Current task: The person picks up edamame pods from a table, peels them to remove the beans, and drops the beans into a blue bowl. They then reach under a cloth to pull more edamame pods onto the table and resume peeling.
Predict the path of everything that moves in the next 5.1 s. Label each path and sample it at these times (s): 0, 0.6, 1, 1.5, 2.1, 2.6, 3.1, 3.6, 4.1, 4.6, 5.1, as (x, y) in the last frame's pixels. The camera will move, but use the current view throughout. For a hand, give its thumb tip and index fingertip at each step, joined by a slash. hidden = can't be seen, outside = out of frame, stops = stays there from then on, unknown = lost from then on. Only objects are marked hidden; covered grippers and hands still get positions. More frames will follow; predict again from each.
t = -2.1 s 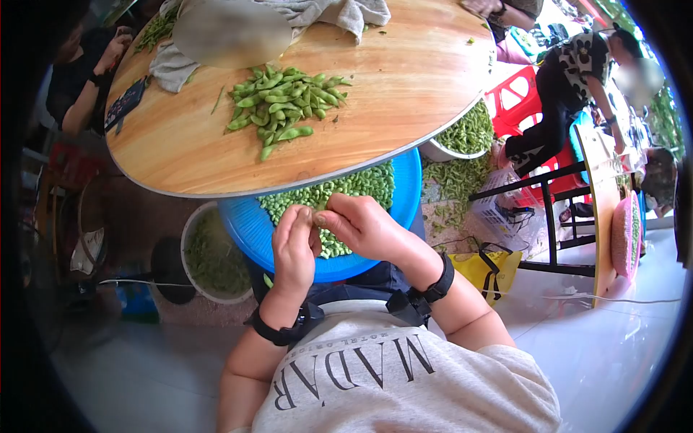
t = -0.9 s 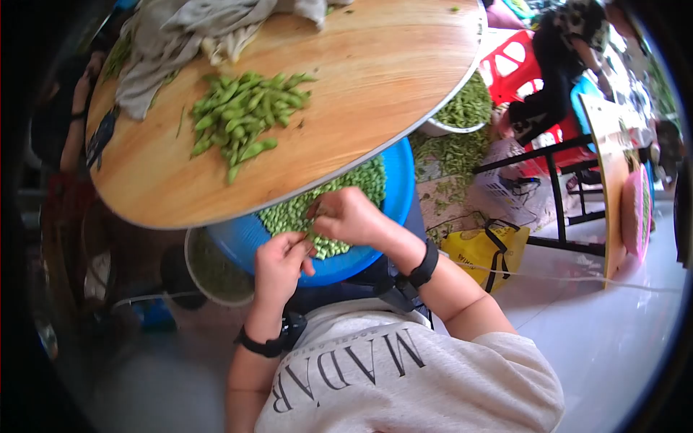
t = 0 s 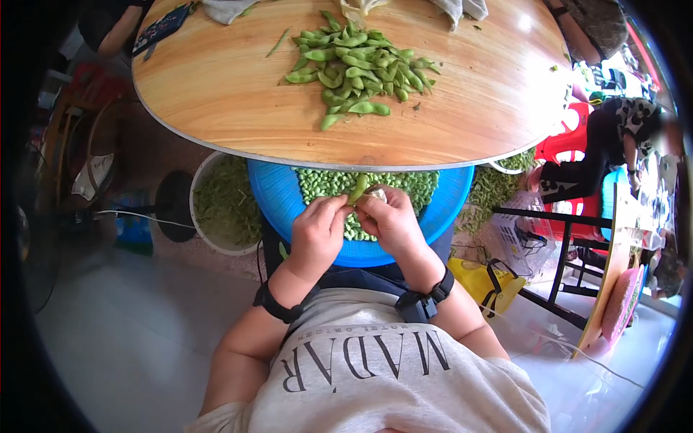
green edamame pod: (358, 191) (350, 212) (326, 200) hidden hidden hidden hidden hidden hidden hidden hidden
green edamame pod: hidden hidden hidden hidden hidden hidden hidden (401, 197) (383, 208) (367, 206) (360, 209)
left hand: (346, 204)/(345, 196) (348, 208)/(351, 211) (311, 211)/(312, 205) (293, 262)/(284, 247) (306, 197)/(309, 189) (326, 87)/(328, 66) (354, 195)/(360, 175) (382, 213)/(381, 196) (378, 222)/(375, 207) (357, 205)/(364, 204) (349, 209)/(358, 206)
right hand: (362, 199)/(365, 209) (357, 212)/(365, 210) (346, 204)/(343, 199) (390, 216)/(385, 205) (412, 141)/(414, 128) (515, 215)/(518, 202) (380, 171)/(377, 160) (442, 185)/(420, 205) (397, 201)/(386, 226) (374, 207)/(371, 224) (368, 219)/(369, 212)

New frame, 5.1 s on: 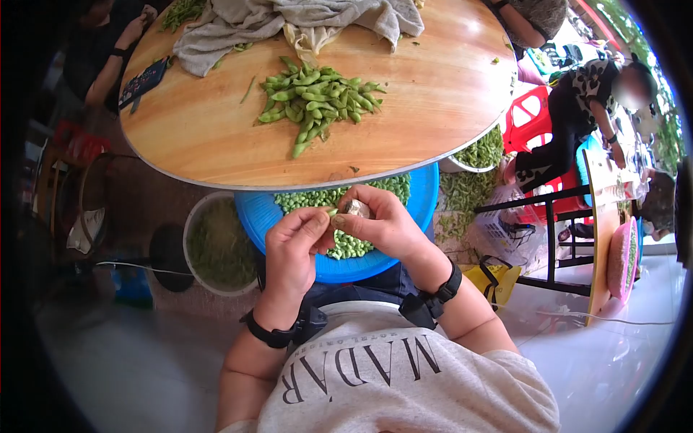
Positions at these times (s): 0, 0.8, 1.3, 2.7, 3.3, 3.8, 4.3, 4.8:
green edamame pod: (331, 214) (335, 239) (345, 233) hidden hidden hidden hidden hidden
green edamame pod: (299, 149) (299, 149) (299, 149) (299, 150) (340, 206) (340, 218) (334, 223) (261, 230)
left hand: (322, 215)/(329, 213) (333, 245)/(340, 255) (343, 234)/(340, 224) (246, 202)/(252, 190) (335, 214)/(333, 206) (338, 227)/(337, 225) (325, 220)/(330, 224) (253, 231)/(251, 223)
right hand: (338, 221)/(339, 216) (342, 241)/(350, 230) (359, 236)/(352, 223) (299, 150)/(303, 145) (353, 183)/(345, 215) (344, 207)/(349, 228) (333, 234)/(347, 216) (353, 219)/(344, 211)

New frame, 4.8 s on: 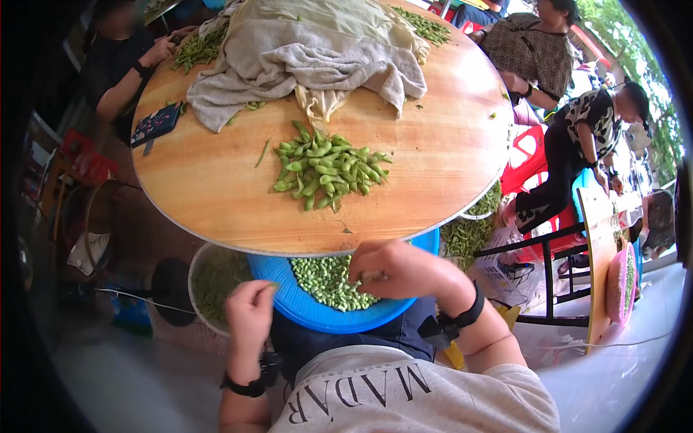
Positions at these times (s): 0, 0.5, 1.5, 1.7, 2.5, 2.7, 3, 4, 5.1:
green edamame pod: hidden hidden (355, 268) (355, 271) (356, 270) (354, 269) (353, 279) (356, 291) hidden
left hand: (268, 289)/(266, 281) (263, 245)/(260, 230) (354, 282)/(349, 273) (353, 281)/(350, 274) (357, 283)/(352, 278) (349, 278)/(351, 280) (337, 277)/(343, 283) (351, 291)/(357, 291) (371, 278)/(374, 284)
right hand: (364, 287)/(356, 280) (338, 156)/(330, 147) (367, 260)/(361, 280) (365, 264)/(361, 281) (361, 266)/(356, 278) (364, 269)/(361, 282) (361, 277)/(363, 288) (364, 288)/(360, 288) (391, 293)/(389, 292)

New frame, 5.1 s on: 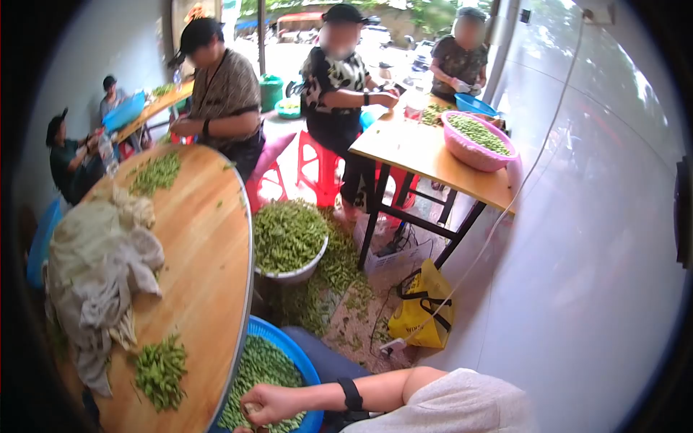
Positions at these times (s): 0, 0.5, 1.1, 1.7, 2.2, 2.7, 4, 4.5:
left hand: (232, 422)/(241, 421) (239, 432)/outside outside outside (204, 430)/(193, 422) outside outside/(221, 431) outside/(224, 432)
right hand: (254, 418)/(255, 417) (256, 423)/(258, 413) outside/(244, 431) (156, 343)/(157, 335) (187, 420)/(198, 420) (204, 426)/outside (216, 422)/(233, 431) (218, 426)/(236, 432)

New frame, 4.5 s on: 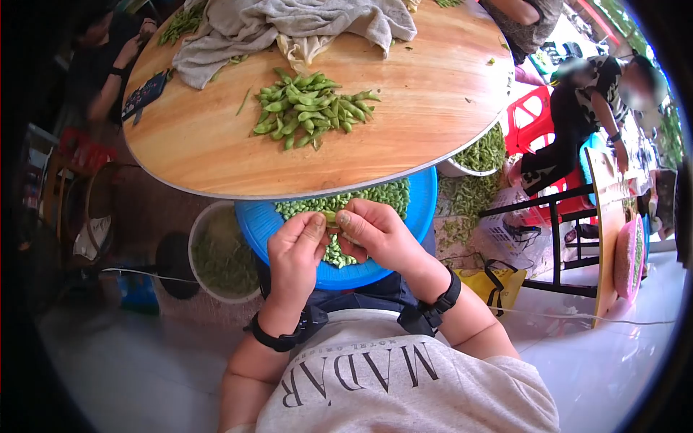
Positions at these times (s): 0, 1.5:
left hand: (322, 220)/(327, 223) (339, 144)/(343, 133)
right hand: (342, 212)/(345, 235) (355, 153)/(355, 146)

